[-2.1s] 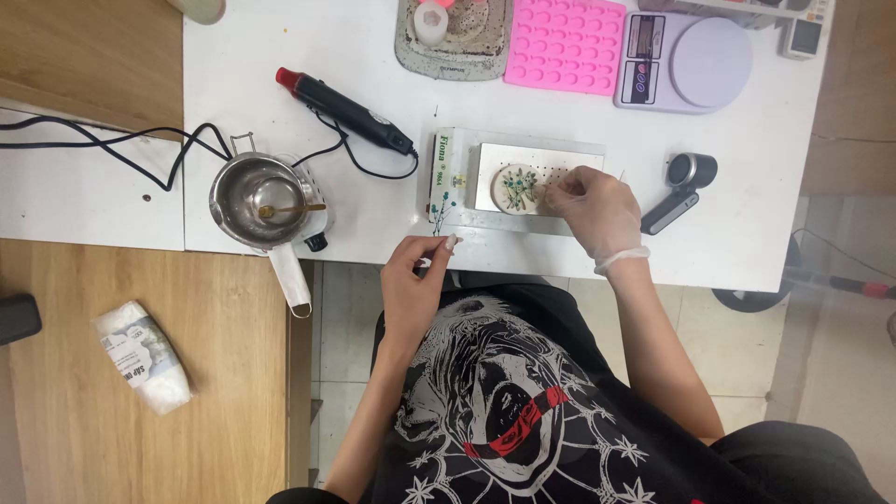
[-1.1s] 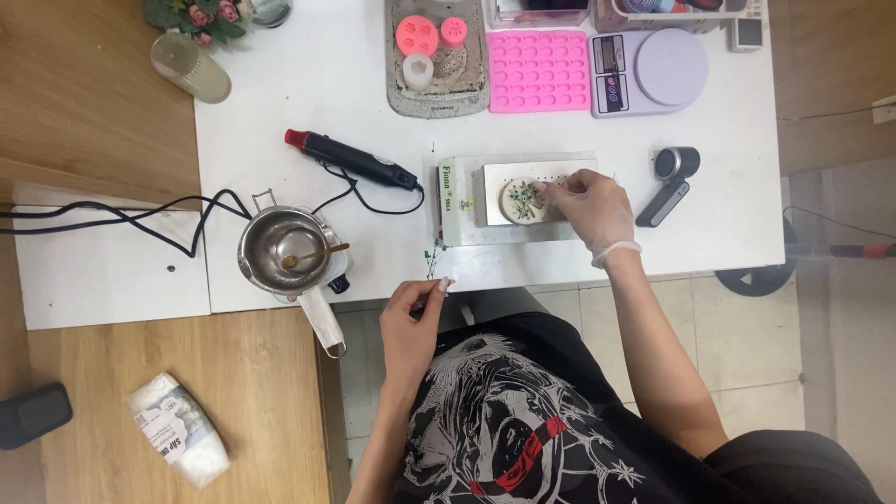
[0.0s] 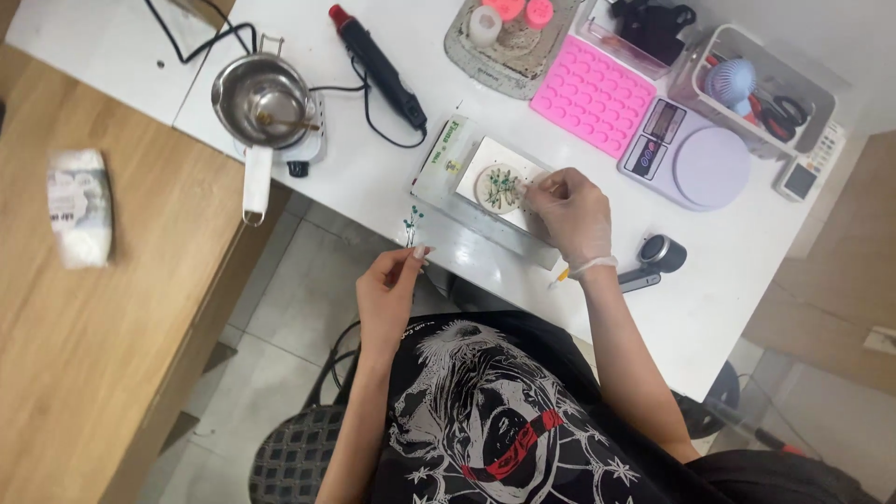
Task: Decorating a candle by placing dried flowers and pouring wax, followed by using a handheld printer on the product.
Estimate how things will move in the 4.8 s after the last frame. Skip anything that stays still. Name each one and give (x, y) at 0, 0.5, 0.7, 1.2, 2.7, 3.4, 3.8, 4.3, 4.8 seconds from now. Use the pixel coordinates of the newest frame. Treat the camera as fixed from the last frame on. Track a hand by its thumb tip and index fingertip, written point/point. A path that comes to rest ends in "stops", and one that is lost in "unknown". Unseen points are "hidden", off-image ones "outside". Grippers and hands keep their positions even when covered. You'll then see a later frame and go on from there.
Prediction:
dried flower sprig with teal buds: (410, 232) (428, 250) (446, 260) (512, 224) (475, 151) (475, 154) (470, 160) (479, 148) (486, 138)
left hand: (418, 253)/(424, 252) (422, 272)/(443, 260) (439, 277)/(461, 273) (499, 237)/(511, 254) (470, 167)/(481, 172) (474, 172)/(483, 176) (466, 179)/(477, 182) (499, 190)/(488, 173) (510, 188)/(485, 163)
right hand: (526, 191)/(545, 195) (451, 279)/(439, 252) (450, 282)/(441, 267) (517, 232)/(501, 236) (529, 198)/(540, 192) (528, 196)/(540, 197) (540, 197)/(543, 193) (572, 191)/(572, 188) (574, 183)/(578, 186)

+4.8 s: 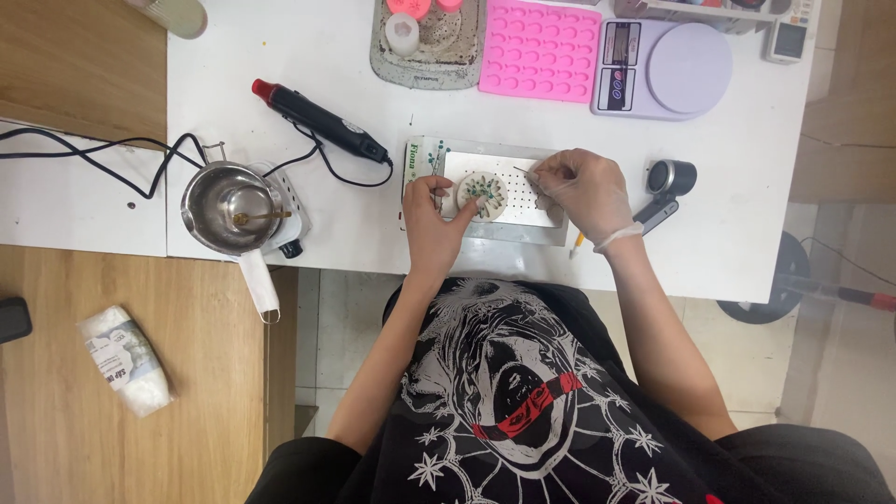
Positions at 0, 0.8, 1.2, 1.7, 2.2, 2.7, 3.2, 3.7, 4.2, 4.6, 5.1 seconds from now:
dried flower sprig with teal buds: (437, 164) (434, 159) (492, 170) (490, 178) (490, 181) (495, 179) (489, 174) (490, 171) stops
left hand: (479, 202)/(446, 188) (473, 197)/(443, 180) (476, 224)/(491, 196) (489, 218)/(468, 197) (481, 209)/(482, 206) (482, 209)/(485, 206) (469, 195)/(466, 189) (478, 193)/(476, 188) stops
right hand: (538, 177)/(543, 176) (536, 178)/(541, 174) (524, 184)/(511, 172) (503, 195)/(494, 188) (502, 197)/(495, 189) (507, 192)/(500, 184) (506, 190)/(503, 186) (502, 195)/(494, 187) (504, 192)/(497, 186) stops

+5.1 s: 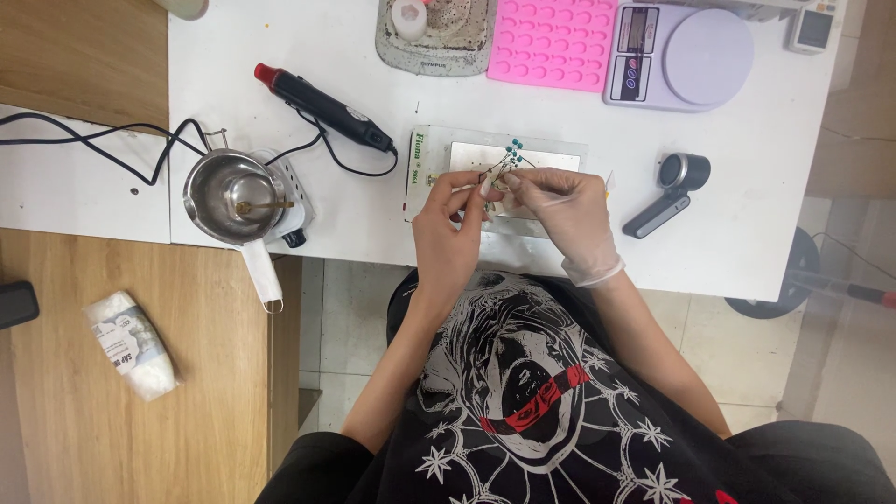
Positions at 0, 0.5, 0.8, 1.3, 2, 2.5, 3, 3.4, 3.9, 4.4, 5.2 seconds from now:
dried flower sprig with teal buds: (503, 161) (504, 179) (468, 169) (425, 178) (446, 174) (445, 178) (448, 177) (447, 177) (446, 177) (464, 190) (429, 196)
left hand: (481, 190)/(480, 180) (484, 195)/(482, 191) (450, 187)/(449, 188) (414, 195)/(413, 194) (437, 196)/(435, 197) (436, 200)/(435, 200) (439, 200)/(437, 200) (437, 201)/(436, 202) (440, 201)/(439, 200) (456, 204)/(455, 200) (414, 212)/(415, 213)
right hand: (516, 183)/(509, 177) (510, 194)/(509, 187) (536, 178)/(543, 180) (490, 195)/(504, 192) (498, 191)/(498, 176) (500, 168)/(506, 164) (501, 185)/(502, 184) (498, 181)/(504, 171) (514, 179)/(523, 188) (491, 195)/(479, 174) (501, 184)/(501, 178)

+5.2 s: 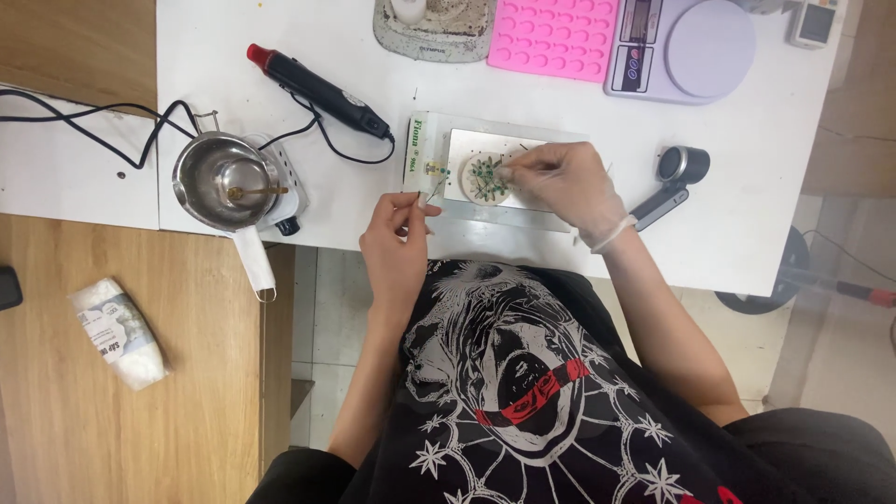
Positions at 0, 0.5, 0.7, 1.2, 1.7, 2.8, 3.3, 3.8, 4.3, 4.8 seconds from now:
dried flower sprig with teal buds: (435, 185) (440, 182) (459, 174) (487, 186) (479, 195) (485, 194) (484, 195) (483, 197) (487, 201) (488, 191)
left hand: (420, 201)/(420, 202) (423, 196)/(420, 183) (443, 191)/(455, 175) (480, 199)/(483, 183) (487, 209)/(485, 200) (490, 215)/(489, 206) (489, 216)/(488, 208) (489, 216)/(489, 208) (490, 219)/(489, 216) (490, 210)/(491, 208)
right hand: (509, 175)/(508, 169) (509, 175)/(503, 176) (506, 184)/(500, 183) (517, 185)/(510, 182) (521, 187)/(506, 165) (504, 197)/(493, 179) (508, 201)/(491, 178) (508, 204)/(493, 182) (503, 197)/(498, 190) (499, 184)/(501, 179)

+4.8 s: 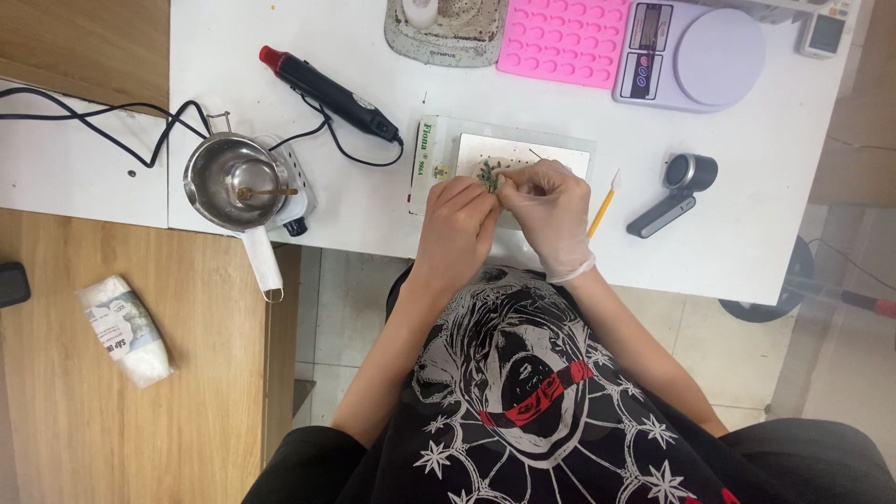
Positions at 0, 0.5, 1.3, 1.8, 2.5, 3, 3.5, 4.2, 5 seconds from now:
dried flower sprig with teal buds: (493, 190) (479, 208) (463, 212) (480, 220) (485, 223) (496, 229) (462, 228) (470, 226) (475, 225)
left hand: (495, 209)/(495, 208) (473, 221)/(473, 215) (455, 222)/(455, 218) (478, 233)/(477, 228) (484, 238)/(486, 233) (497, 246)/(499, 241) (457, 245)/(459, 236) (468, 242)/(468, 237) (472, 242)/(472, 237)
right hand: (504, 184)/(505, 179) (534, 168)/(527, 164) (501, 194)/(502, 181) (507, 197)/(492, 178) (504, 219)/(494, 201) (512, 215)/(503, 203) (501, 186)/(500, 180) (494, 190)/(497, 183) (509, 176)/(513, 166)

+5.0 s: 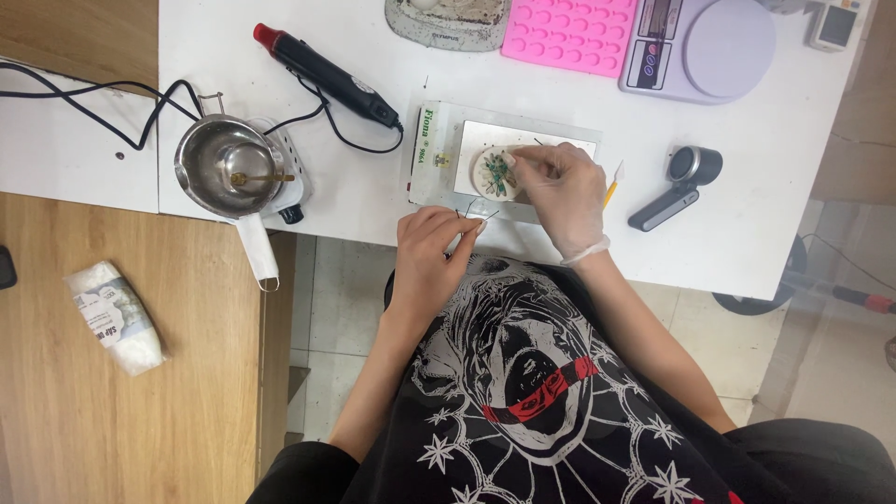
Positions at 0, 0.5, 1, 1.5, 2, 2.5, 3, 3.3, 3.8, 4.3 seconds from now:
dried flower sprig with teal buds: (479, 214) (481, 214) (480, 215) (481, 217) (482, 214) (483, 213) (484, 211) (486, 209) (500, 205) (502, 204)
left hand: (476, 232)/(476, 226) (479, 231)/(479, 225) (482, 233)/(481, 225) (481, 232)/(480, 225) (482, 232)/(482, 224) (482, 231)/(483, 224) (484, 228)/(483, 221) (491, 226)/(488, 221) (501, 219)/(501, 212) (496, 200)/(501, 194)
right hand: (515, 164)/(519, 154) (515, 160)/(517, 161) (510, 159)/(518, 167) (513, 162)/(529, 153) (511, 166)/(527, 154) (507, 178)/(528, 147) (506, 200)/(496, 175) (501, 208)/(490, 192) (506, 191)/(503, 188) (524, 181)/(520, 181)

